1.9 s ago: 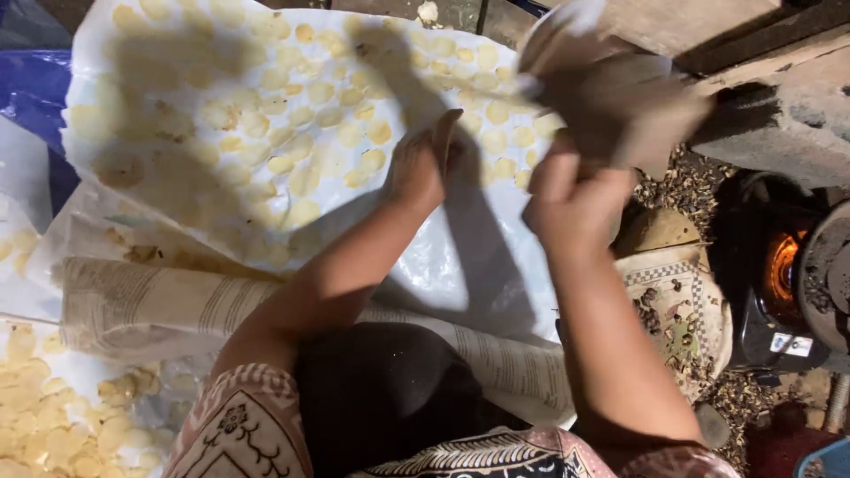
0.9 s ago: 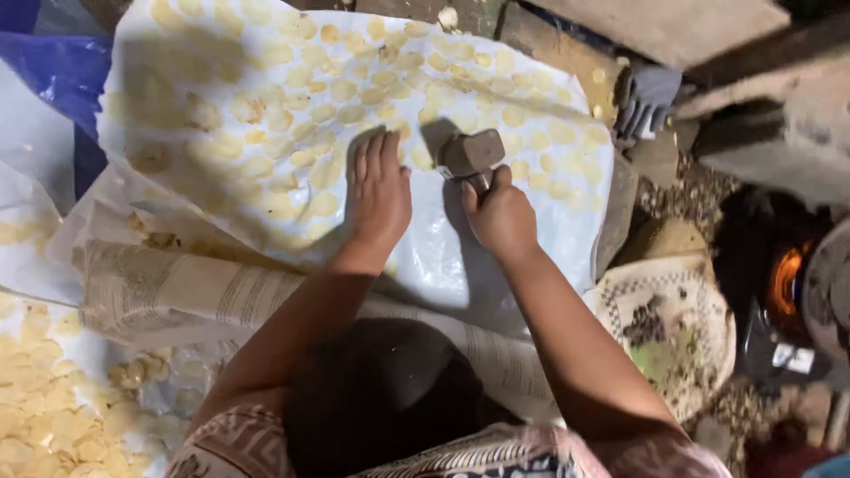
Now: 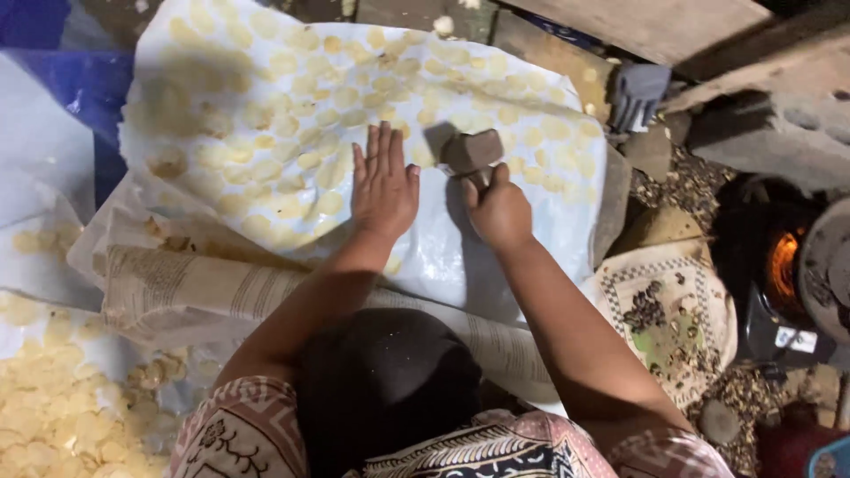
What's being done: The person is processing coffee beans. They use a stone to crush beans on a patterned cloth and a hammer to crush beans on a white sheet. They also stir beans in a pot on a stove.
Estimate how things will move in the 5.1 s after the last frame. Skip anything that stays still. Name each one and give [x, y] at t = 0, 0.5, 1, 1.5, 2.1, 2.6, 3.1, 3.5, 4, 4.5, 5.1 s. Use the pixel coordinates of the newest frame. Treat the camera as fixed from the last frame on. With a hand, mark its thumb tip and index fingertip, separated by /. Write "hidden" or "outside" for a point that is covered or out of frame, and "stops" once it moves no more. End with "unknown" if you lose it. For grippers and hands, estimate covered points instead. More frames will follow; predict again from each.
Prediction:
metal hammer with brown handle: [475, 159] [518, 267] [560, 262] stops
perforated ladle with wooden handle: outside outside outside [845, 338] [842, 330] outside outside outside outside outside outside
left hand: [418, 170]/[397, 132] [421, 165]/[401, 123] [429, 178]/[413, 125] [557, 345]/[611, 266] [532, 389]/[559, 347] [543, 389]/[564, 344] [543, 388]/[567, 344] [555, 397]/[573, 353] [558, 400]/[580, 359] [635, 390]/[650, 363] [660, 344]/[670, 322]
right hand: [467, 185]/[492, 183] [505, 285]/[528, 284] [692, 375]/[687, 362] [822, 397]/[806, 388] [820, 381]/[808, 371] outside [813, 371]/[807, 360] [843, 397]/outside [829, 394]/[842, 380] [729, 359]/[732, 342] [682, 414]/[709, 411]

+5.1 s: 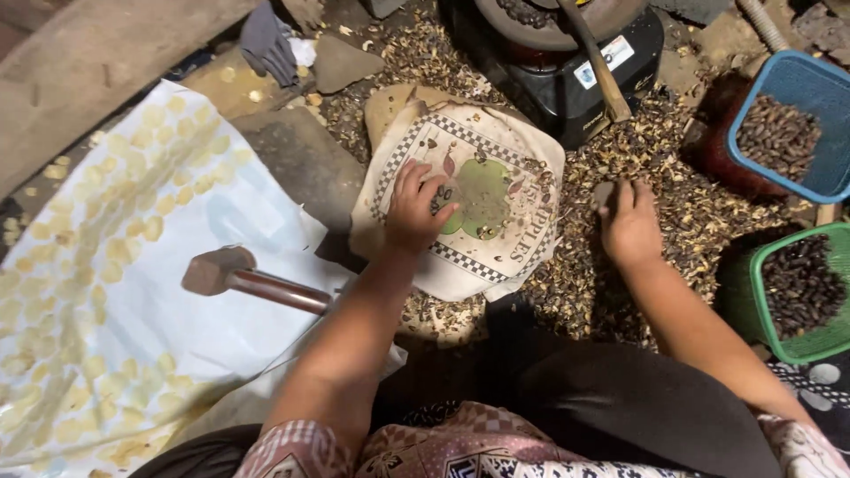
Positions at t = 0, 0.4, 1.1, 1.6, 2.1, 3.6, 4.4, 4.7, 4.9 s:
round grey stone: [608, 197] [583, 171] [477, 179] [456, 173] [455, 177] [437, 173] [432, 180] [446, 171] [442, 182]
left hand: [462, 205]/[446, 179] [451, 199]/[447, 188] [455, 199]/[449, 182] [454, 196]/[449, 181] [447, 197]/[444, 187] [438, 199]/[431, 180] [433, 197]/[427, 177] stops
right hand: [600, 212]/[625, 180] [583, 185]/[604, 155] [484, 193]/[494, 166] [474, 193]/[476, 158] [472, 196]/[470, 163] [457, 192]/[458, 159] [455, 198]/[448, 164] [460, 185]/[464, 159] [459, 199]/[458, 169]

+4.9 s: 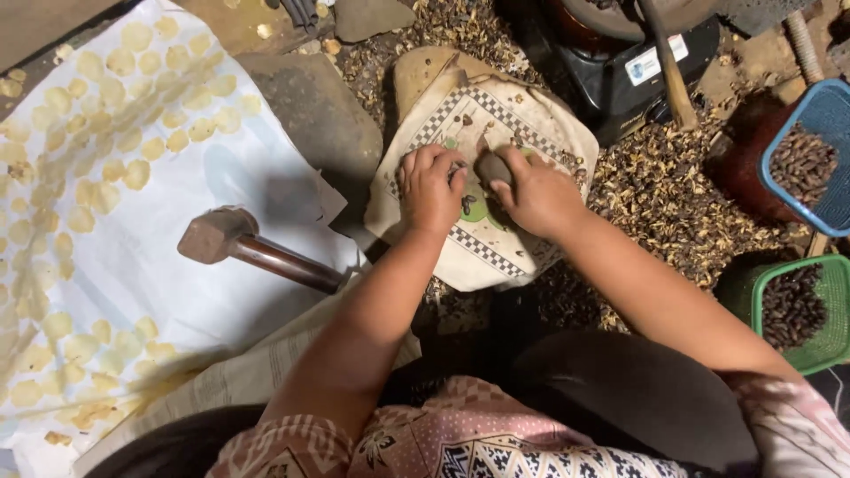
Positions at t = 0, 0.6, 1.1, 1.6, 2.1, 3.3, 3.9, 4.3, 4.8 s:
round grey stone: [495, 167] [506, 161] [496, 171] [498, 157] [487, 153] [476, 161] [520, 159] [561, 165] [561, 165]
left hand: [463, 175]/[460, 161] [464, 177]/[463, 158] [474, 182]/[468, 168] [459, 175]/[459, 156] [467, 179]/[457, 152] [455, 168]/[461, 147] [455, 181]/[459, 168] [468, 201]/[478, 196] [484, 205]/[486, 210]
right hand: [496, 185]/[498, 153] [506, 176]/[516, 144] [505, 190]/[510, 154] [500, 176]/[504, 144] [490, 172]/[498, 133] [482, 182]/[486, 152] [524, 178]/[526, 141] [504, 214]/[510, 213] [532, 198]/[527, 194]

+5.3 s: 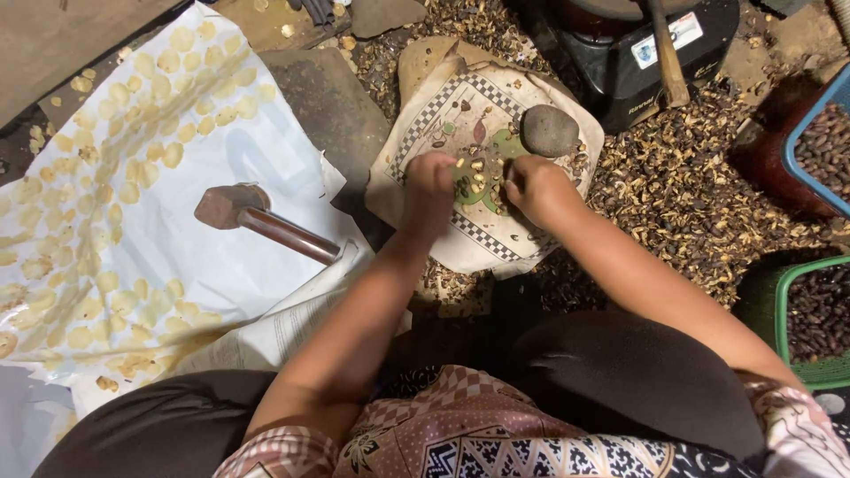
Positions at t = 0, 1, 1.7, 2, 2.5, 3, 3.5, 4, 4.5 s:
metal hammer with brown handle: [255, 219] [255, 219] [255, 219] [255, 219] [255, 219] [255, 219] [255, 219] [296, 146] [308, 95]
handful of pale yellow shelled beans: [473, 173] hidden [438, 201] [414, 205] [431, 208] [386, 198] [31, 237] hidden hidden
left hand: [447, 170]/[448, 167] [452, 172]/[455, 186] [453, 200]/[446, 214] [423, 181]/[433, 192] [431, 184]/[445, 178] [422, 157]/[441, 167] [50, 197]/[64, 168] [297, 129]/[296, 124] [284, 140]/[271, 128]
right hand: [506, 187]/[517, 181] [480, 175]/[475, 169] [487, 171]/[501, 172] [493, 181]/[494, 181] [485, 204]/[485, 192] [586, 177]/[582, 161] [292, 260]/[309, 231] [313, 159]/[349, 142] [327, 119]/[355, 105]

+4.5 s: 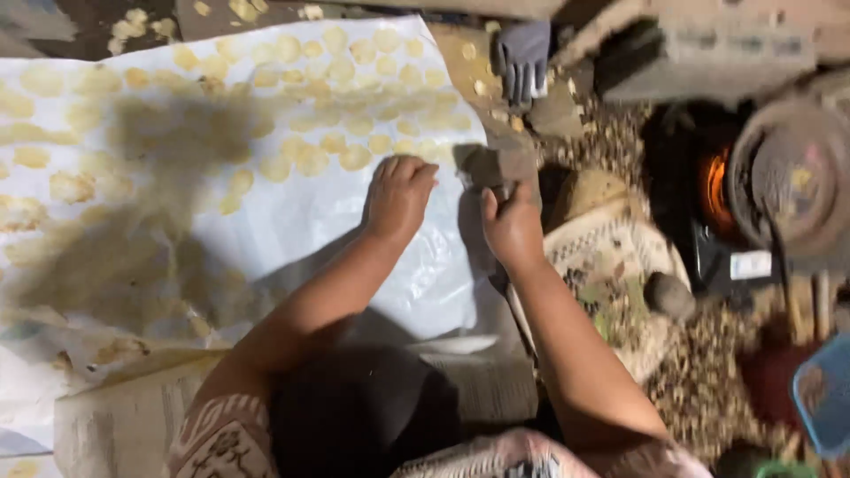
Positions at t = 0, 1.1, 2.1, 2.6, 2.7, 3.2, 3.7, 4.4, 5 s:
metal hammer with brown handle: [505, 170] [483, 171] [468, 139] [494, 113] [450, 150] [460, 119] [409, 168] [383, 150] [396, 86]
left hand: [437, 181]/[437, 166] [423, 179]/[421, 170] [398, 186]/[396, 184] [412, 168]/[401, 168] [392, 187]/[388, 173] [391, 180]/[376, 147] [359, 192]/[362, 170] [360, 204]/[348, 183] [352, 173]/[345, 171]
right hand: [493, 192]/[515, 193] [475, 196]/[507, 186] [460, 162]/[491, 148] [469, 139]/[489, 157] [443, 175]/[462, 182] [454, 145]/[467, 151] [411, 191]/[440, 186] [393, 175]/[421, 165] [407, 116]/[416, 117]

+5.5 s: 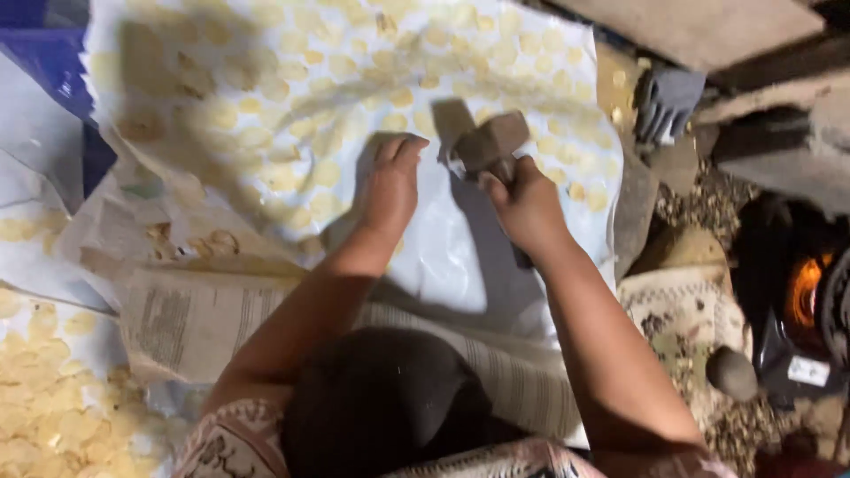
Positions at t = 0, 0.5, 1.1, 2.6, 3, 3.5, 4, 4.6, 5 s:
metal hammer with brown handle: [493, 154] [465, 146] [461, 141] [434, 141] [529, 264] [530, 248] stops
perforated ladle with wooden handle: [849, 347] [849, 347] [849, 347] [849, 347] [849, 347] [849, 347] [824, 353] outside [838, 346]
left hand: [419, 157]/[428, 142] [409, 159]/[403, 138] [397, 171]/[402, 152] [373, 171]/[369, 136] [407, 178]/[382, 131] [403, 186]/[382, 121] [669, 406]/[753, 342] [573, 423]/[606, 375] [555, 410]/[587, 366]
right hand: [483, 180]/[508, 183] [457, 177]/[487, 167] [451, 169]/[479, 166] [434, 172]/[461, 165] [519, 286]/[537, 293] [631, 382]/[630, 365] [792, 417]/[804, 439] [834, 440]/outside [802, 414]/[817, 403]

